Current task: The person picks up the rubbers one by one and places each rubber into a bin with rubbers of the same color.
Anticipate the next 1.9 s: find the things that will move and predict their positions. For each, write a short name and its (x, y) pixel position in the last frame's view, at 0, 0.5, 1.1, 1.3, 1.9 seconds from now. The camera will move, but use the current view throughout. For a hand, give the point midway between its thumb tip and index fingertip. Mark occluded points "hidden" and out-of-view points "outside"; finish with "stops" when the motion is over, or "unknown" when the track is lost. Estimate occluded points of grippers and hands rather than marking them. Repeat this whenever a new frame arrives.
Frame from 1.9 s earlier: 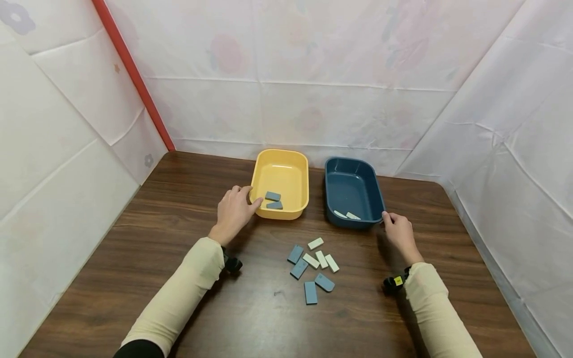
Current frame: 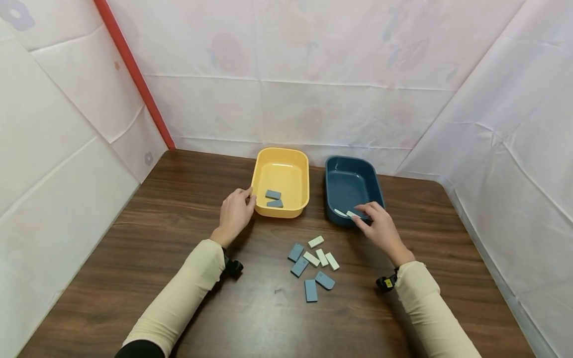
right hand: (347, 215) (328, 222) (308, 239) (306, 243) (304, 244)

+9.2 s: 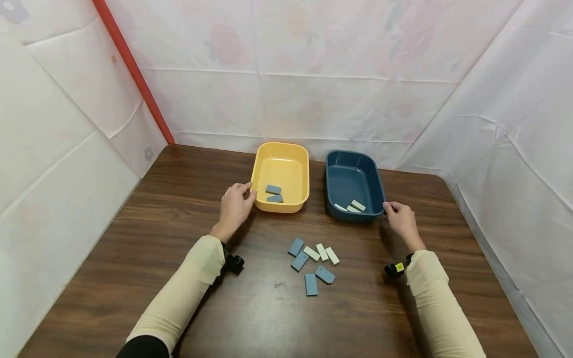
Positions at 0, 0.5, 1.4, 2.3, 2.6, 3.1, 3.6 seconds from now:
blue-grey rectangular rubber: (295, 247) (295, 247) (295, 247) (296, 248) (294, 246) (293, 241) (294, 230)
left hand: (246, 187) (257, 192) (287, 234) (293, 250) (291, 248) (291, 243) (291, 233)

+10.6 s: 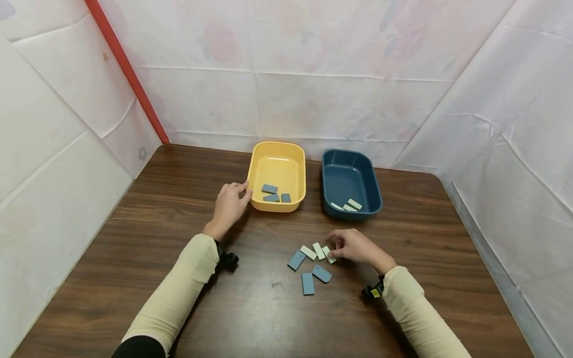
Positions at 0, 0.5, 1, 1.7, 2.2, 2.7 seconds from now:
white rectangular rubber: (329, 255) (328, 253) (330, 252) (332, 235) (338, 215) (342, 195)
right hand: (320, 250) (316, 255) (318, 253) (322, 235) (329, 215) (333, 195)

